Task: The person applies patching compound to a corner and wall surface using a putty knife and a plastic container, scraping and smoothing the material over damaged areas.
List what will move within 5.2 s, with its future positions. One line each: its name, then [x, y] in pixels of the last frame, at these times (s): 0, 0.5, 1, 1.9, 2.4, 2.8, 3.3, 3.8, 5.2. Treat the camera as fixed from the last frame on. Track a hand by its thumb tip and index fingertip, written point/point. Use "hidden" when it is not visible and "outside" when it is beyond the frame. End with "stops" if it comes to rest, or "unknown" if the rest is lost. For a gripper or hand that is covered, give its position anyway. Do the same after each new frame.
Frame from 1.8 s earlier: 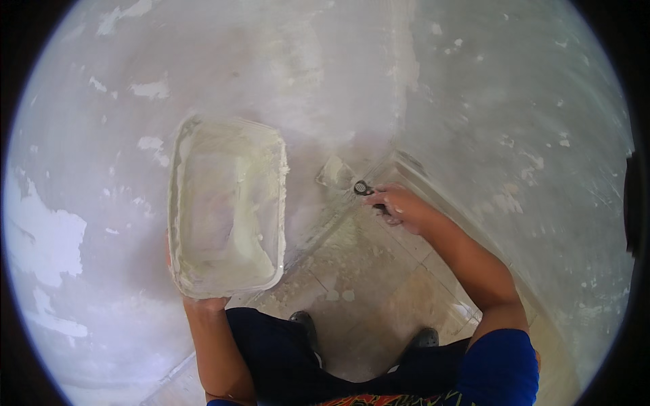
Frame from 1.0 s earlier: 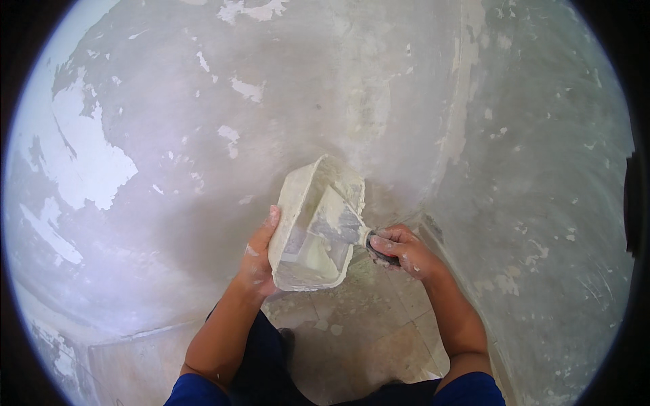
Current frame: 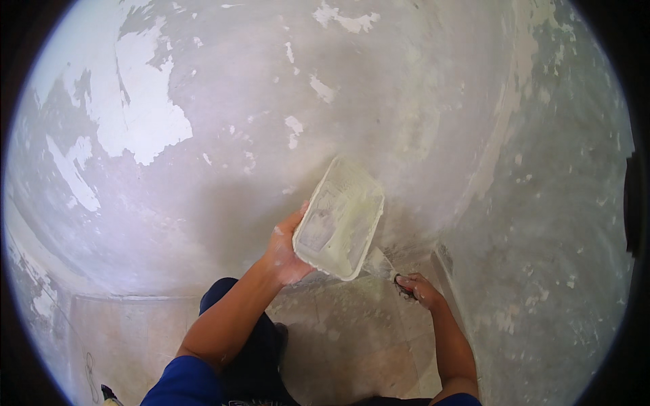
plastic putty container: [339, 218] [339, 212] [337, 218] [347, 221] [357, 238] [352, 230] [342, 216] [351, 222] [302, 222]
putty knife with black and red handle: [391, 273] [409, 231] [399, 224] [405, 238] [407, 224] [394, 246] [376, 263] [406, 234] [365, 239]
left hand: [305, 201]/[336, 203] [303, 196]/[334, 201] [306, 200]/[335, 203] [318, 203]/[344, 208] [335, 213]/[357, 224] [324, 209]/[350, 215] [310, 202]/[337, 201] [319, 207]/[345, 208] [259, 205]/[294, 203]
right hand: [398, 280]/[399, 288] [420, 243]/[422, 240] [401, 246]/[409, 236] [424, 263]/[424, 244] [425, 246]/[424, 230] [411, 267]/[410, 254] [392, 281]/[394, 278] [421, 253]/[411, 249] [372, 253]/[379, 241]

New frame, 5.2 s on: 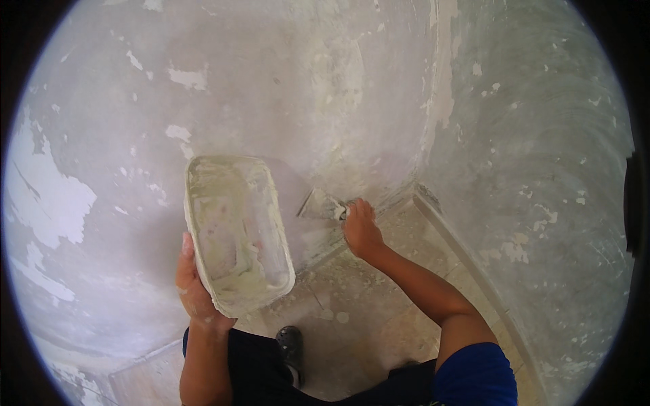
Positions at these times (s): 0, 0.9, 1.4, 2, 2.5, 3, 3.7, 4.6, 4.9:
plastic putty container: [239, 233] [257, 233] [267, 227] [276, 224] [266, 220] [266, 222] [272, 224] [270, 220] [260, 222]
putty knife with black and red handle: [333, 210] [358, 174] [360, 146] [396, 150] [369, 181] [379, 150] [396, 159] [368, 171] [379, 209]
left hand: [185, 237]/[223, 215] [199, 231]/[242, 212] [213, 225]/[250, 207] [220, 220]/[261, 202] [209, 221]/[250, 199] [211, 221]/[250, 203] [215, 222]/[256, 200] [214, 217]/[252, 198] [200, 218]/[238, 196]
right hand: [346, 222]/[350, 207] [362, 191]/[366, 184] [365, 149]/[365, 165] [404, 158]/[401, 171] [376, 191]/[381, 201] [389, 158]/[386, 177] [401, 170]/[401, 187] [371, 180]/[372, 193] [385, 215]/[389, 228]

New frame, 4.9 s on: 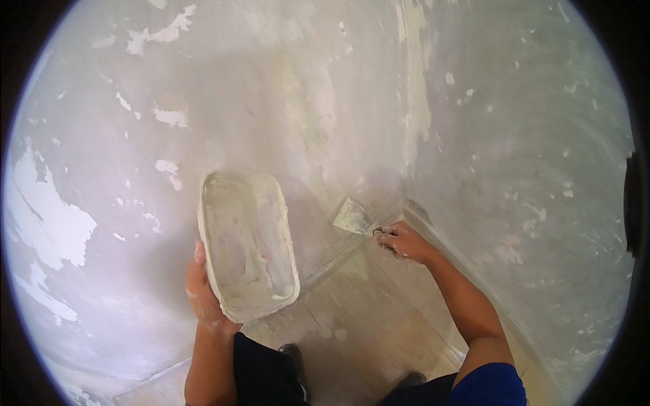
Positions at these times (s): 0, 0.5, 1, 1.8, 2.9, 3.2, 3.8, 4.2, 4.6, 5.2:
plastic putty container: [249, 246] [242, 246] [241, 251] [249, 261] [268, 257] [264, 251] [278, 258] [270, 260] [279, 262] [283, 244]
putty knife with black and red handle: [368, 227] [351, 183] [378, 230] [383, 211] [346, 217] [366, 220] [351, 207] [366, 220] [406, 222] [341, 215]
left hand: [193, 243]/[228, 222] [193, 246]/[225, 229] [192, 252]/[221, 231] [199, 252]/[233, 236] [217, 250]/[251, 234] [221, 245]/[252, 233] [233, 246]/[266, 235] [230, 250]/[258, 238] [236, 251]/[270, 242] [239, 244]/[272, 230]
right hand: [373, 233]/[378, 244] [360, 187]/[361, 206] [382, 237]/[385, 248] [390, 218]/[395, 236] [354, 225]/[358, 233] [366, 228]/[373, 233] [359, 216]/[369, 228] [373, 229]/[385, 236] [410, 227]/[413, 239] [349, 224]/[343, 220]

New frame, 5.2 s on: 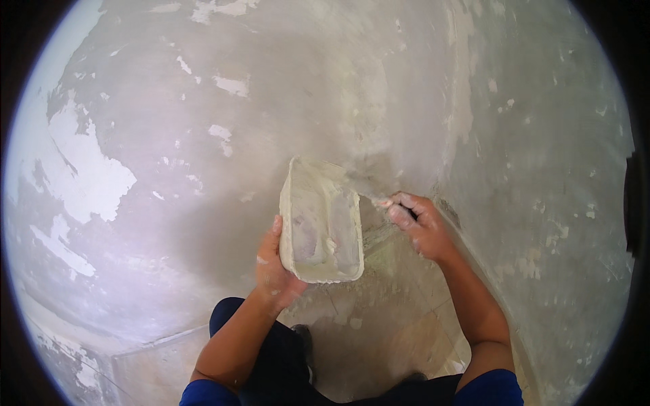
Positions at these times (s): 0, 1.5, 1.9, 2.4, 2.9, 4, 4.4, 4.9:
plastic putty container: [321, 221] [305, 219] [288, 208] [299, 209] [298, 212] [326, 237] [332, 235] [323, 223]
putty knife with black and red handle: [380, 201] [369, 251] [393, 228] [381, 234] [372, 248] [370, 235] [378, 234] [388, 222]
left hand: [278, 216]/[312, 207] [261, 224]/[299, 206] [243, 216]/[277, 197] [258, 215]/[289, 198] [269, 220]/[285, 200] [308, 237]/[304, 214] [309, 238]/[313, 215] [302, 226]/[303, 207]
right hand: [387, 210]/[381, 206] [383, 248]/[385, 268] [402, 234]/[398, 244] [395, 248]/[394, 265] [374, 259]/[378, 271] [365, 234]/[374, 259] [374, 232]/[385, 254] [403, 211]/[393, 252]

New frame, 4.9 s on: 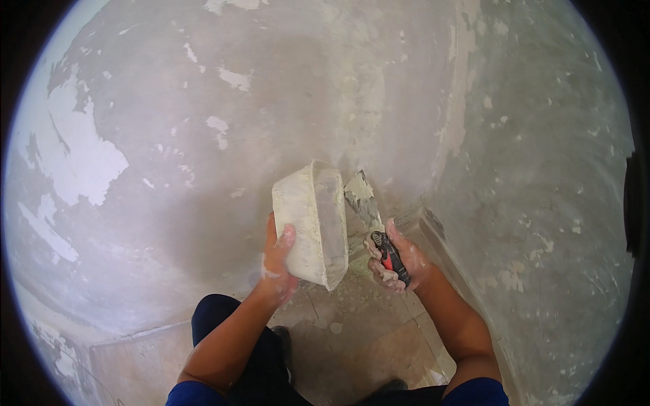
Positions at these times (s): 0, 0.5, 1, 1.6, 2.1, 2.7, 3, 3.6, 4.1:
plastic putty container: [312, 223] [328, 235] [324, 236] [325, 238] [326, 229] [342, 248] [315, 223] [321, 227] [320, 221]
putty knife with black and red handle: [376, 227] [369, 230] [379, 218] [369, 227] [370, 225] [385, 243] [415, 192] [398, 193] [393, 199]
left hand: [291, 224]/[292, 206] [312, 233]/[310, 218] [304, 234]/[307, 219] [312, 236]/[306, 213] [309, 229]/[305, 213] [329, 251]/[319, 218] [295, 222]/[297, 209] [298, 226]/[304, 215] [286, 220]/[307, 211]
right hand: [392, 217]/[380, 258] [379, 215]/[371, 254] [392, 205]/[387, 246] [378, 213]/[375, 252] [378, 211]/[375, 250] [379, 218]/[379, 241] [422, 218]/[427, 205] [411, 223]/[407, 205] [398, 221]/[398, 213]

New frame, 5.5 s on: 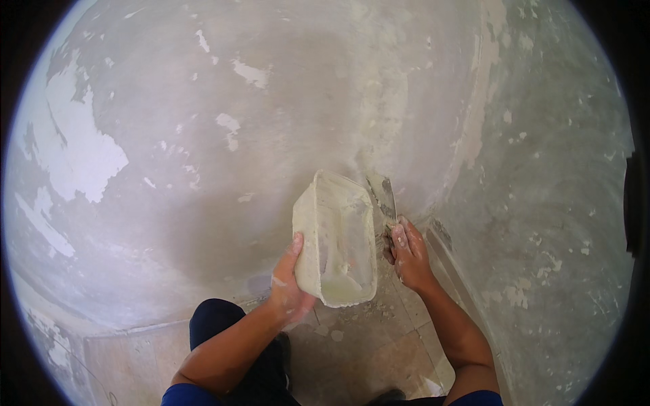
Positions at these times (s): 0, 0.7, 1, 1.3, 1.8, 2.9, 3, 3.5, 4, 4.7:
plastic putty container: [335, 240] [322, 232] [325, 234] [323, 237] [322, 241] [328, 245] [328, 245] [313, 226] [275, 213] [324, 242]
putty knife with black and red handle: [390, 220] [387, 223] [385, 223] [387, 222] [385, 222] [381, 221] [381, 217] [407, 214] [375, 250] [380, 223]
left hand: [295, 232]/[327, 230] [280, 229]/[316, 221] [284, 231]/[316, 220] [290, 233]/[312, 221] [292, 237]/[307, 222] [304, 239]/[303, 219] [304, 240]/[304, 219] [278, 226]/[301, 213] [242, 235]/[266, 200] [296, 241]/[308, 218]
right hand: [395, 224]/[389, 237] [391, 231]/[386, 244] [391, 232]/[387, 244] [391, 234]/[395, 245] [388, 233]/[396, 244] [383, 231]/[391, 242] [383, 228]/[391, 240] [411, 228]/[416, 232] [382, 273]/[393, 262] [381, 243]/[389, 235]

